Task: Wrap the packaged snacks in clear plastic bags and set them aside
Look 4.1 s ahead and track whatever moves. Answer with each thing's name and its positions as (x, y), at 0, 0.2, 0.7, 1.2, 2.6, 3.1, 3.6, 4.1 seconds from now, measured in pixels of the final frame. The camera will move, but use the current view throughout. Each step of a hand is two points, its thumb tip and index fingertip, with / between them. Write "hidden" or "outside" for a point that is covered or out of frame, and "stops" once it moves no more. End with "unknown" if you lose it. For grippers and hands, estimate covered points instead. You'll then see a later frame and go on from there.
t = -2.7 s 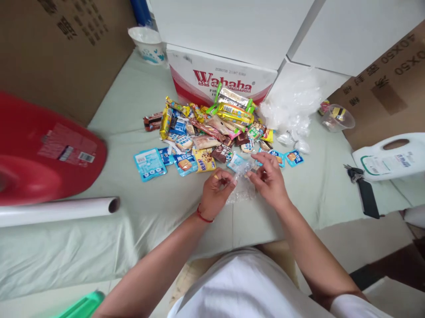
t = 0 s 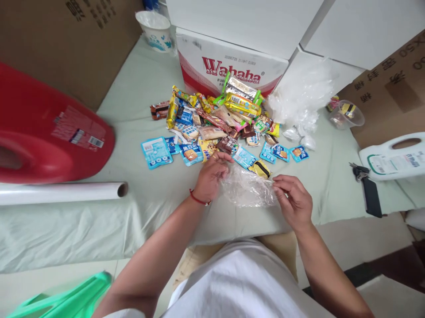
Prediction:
clear plastic wrap sheet: (248, 187) (255, 187) (248, 175) (259, 175) (258, 191) (221, 212) (239, 209) (235, 207)
left hand: (229, 166)/(229, 160) (242, 179)/(240, 160) (240, 174)/(231, 160) (239, 175)/(235, 163) (224, 162)/(231, 165) (177, 222)/(173, 229) (219, 194)/(223, 185) (217, 189)/(225, 176)
right hand: (276, 189)/(272, 186) (279, 182)/(276, 180) (260, 195)/(270, 169) (287, 181)/(287, 177) (274, 195)/(283, 173) (254, 183)/(253, 186) (264, 183)/(262, 182) (213, 296)/(198, 303)

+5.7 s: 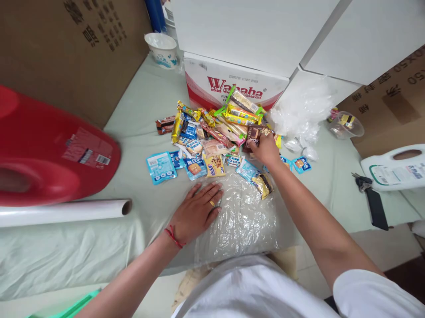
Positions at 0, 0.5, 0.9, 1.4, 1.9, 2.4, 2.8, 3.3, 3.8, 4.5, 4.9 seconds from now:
brown chocolate snack packet: hidden (247, 136) (264, 152) (237, 209) (235, 212) (235, 214) (241, 237) (233, 216) (231, 214) (236, 211) (230, 211)
left hand: (220, 207)/(225, 192) (220, 207)/(224, 192) (219, 207)/(226, 191) (220, 206)/(227, 190) (219, 206)/(226, 190) (219, 206)/(226, 190) (222, 211)/(226, 189) (223, 222)/(221, 186) (219, 225)/(223, 186) (220, 232)/(230, 197) (208, 244)/(215, 195)

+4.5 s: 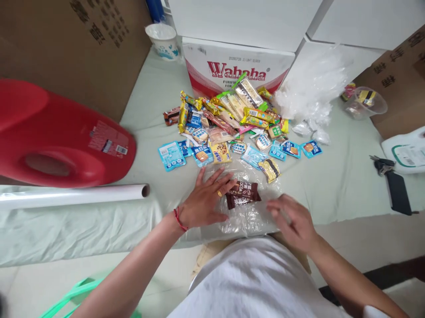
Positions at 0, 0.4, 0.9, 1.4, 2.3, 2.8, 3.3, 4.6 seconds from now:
clear plastic wrap sheet: (246, 203) (246, 203) (246, 203) (239, 199) (236, 193) (233, 196) (224, 194) (225, 196)
left hand: (228, 214)/(236, 181) (218, 224)/(222, 181) (213, 223)/(221, 184) (195, 205)/(206, 184) (205, 215)/(213, 204) (207, 212)/(213, 210) (206, 206)/(211, 205) (201, 209)/(208, 209)
right hand: (269, 214)/(262, 205) (243, 199)/(239, 188) (267, 239)/(262, 213) (275, 205)/(270, 206) (255, 174)/(256, 178) (256, 173)/(251, 170) (253, 208)/(235, 189) (232, 185)/(229, 184)

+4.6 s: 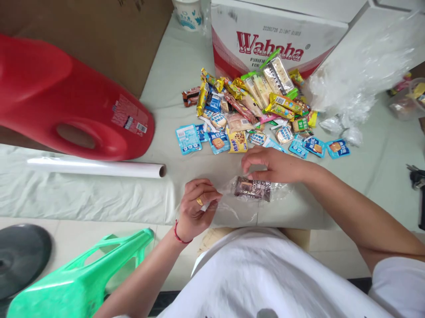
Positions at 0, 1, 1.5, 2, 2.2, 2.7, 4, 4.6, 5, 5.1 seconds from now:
clear plastic wrap sheet: (247, 193) (247, 190) (252, 182) (253, 178) (252, 178) (240, 174) (241, 174) (245, 175) (242, 172) (243, 172)
left hand: (215, 197)/(222, 199) (216, 196)/(224, 197) (230, 173)/(230, 177) (226, 170)/(222, 177) (222, 168)/(219, 174) (220, 170)/(218, 176) (249, 194)/(257, 188) (250, 191)/(255, 186) stops
right hand: (249, 179)/(246, 177) (242, 176)/(244, 179) (250, 160)/(243, 159) (285, 179)/(280, 178) (292, 173)/(286, 172) (255, 186)/(254, 172) (263, 187)/(259, 179) (255, 157)/(253, 158) (260, 168)/(254, 160) (259, 163)/(254, 149)

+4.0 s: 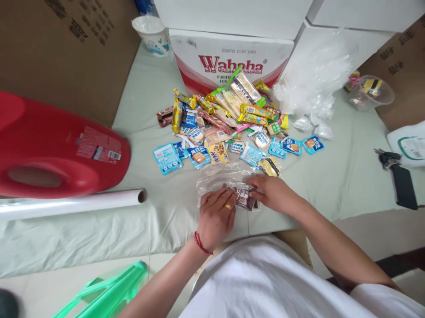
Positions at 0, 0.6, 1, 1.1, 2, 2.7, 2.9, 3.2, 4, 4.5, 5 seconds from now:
clear plastic wrap sheet: (227, 184) (231, 184) (228, 181) (228, 181) (227, 198) (235, 197) (236, 197) (245, 194) (248, 196) (235, 191) (240, 193)
brown chocolate snack packet: (244, 198) (243, 194) (243, 195) (243, 194) (235, 196) (237, 196) (236, 197) (240, 194) (240, 194) (235, 192) (240, 194)
left hand: (235, 203)/(242, 195) (235, 200)/(240, 193) (235, 202)/(239, 194) (235, 202)/(239, 194) (213, 212)/(222, 212) (200, 204)/(205, 198) (211, 207)/(214, 204) (245, 207)/(245, 193) (239, 212)/(245, 192) (227, 222)/(236, 215) (243, 218)/(250, 196)
right hand: (250, 193)/(245, 185) (236, 165)/(235, 166) (241, 175)/(236, 168) (240, 170)/(234, 158) (240, 209)/(223, 196) (244, 222)/(238, 199) (243, 218)/(236, 198) (260, 211)/(253, 206) (264, 199)/(269, 197) (229, 204)/(227, 190) (243, 258)/(237, 253)

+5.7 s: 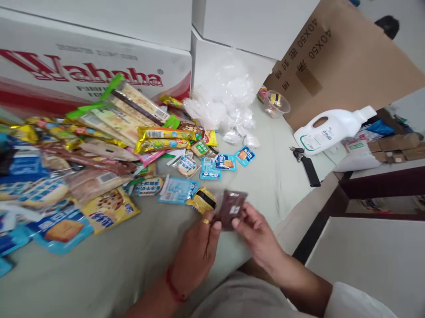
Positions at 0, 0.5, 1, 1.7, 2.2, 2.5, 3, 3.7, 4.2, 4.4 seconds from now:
clear plastic wrap sheet: (232, 209) (291, 98) (280, 104) stops
brown chocolate snack packet: (232, 209) (291, 98) (280, 104) stops
crumpled clear plastic wrap: (232, 137) (232, 137) (232, 137) (246, 173) (215, 228) (217, 221) (204, 210) (215, 216) (193, 234) (198, 227)
right hand: (236, 215)/(232, 202) (299, 94)/(293, 100) (257, 130)/(258, 133) (242, 180)/(248, 184) (225, 224)/(233, 223) (240, 214)/(245, 209) (235, 197)/(238, 197) (229, 190)/(237, 188) (188, 229)/(193, 222) (207, 215)/(211, 211)

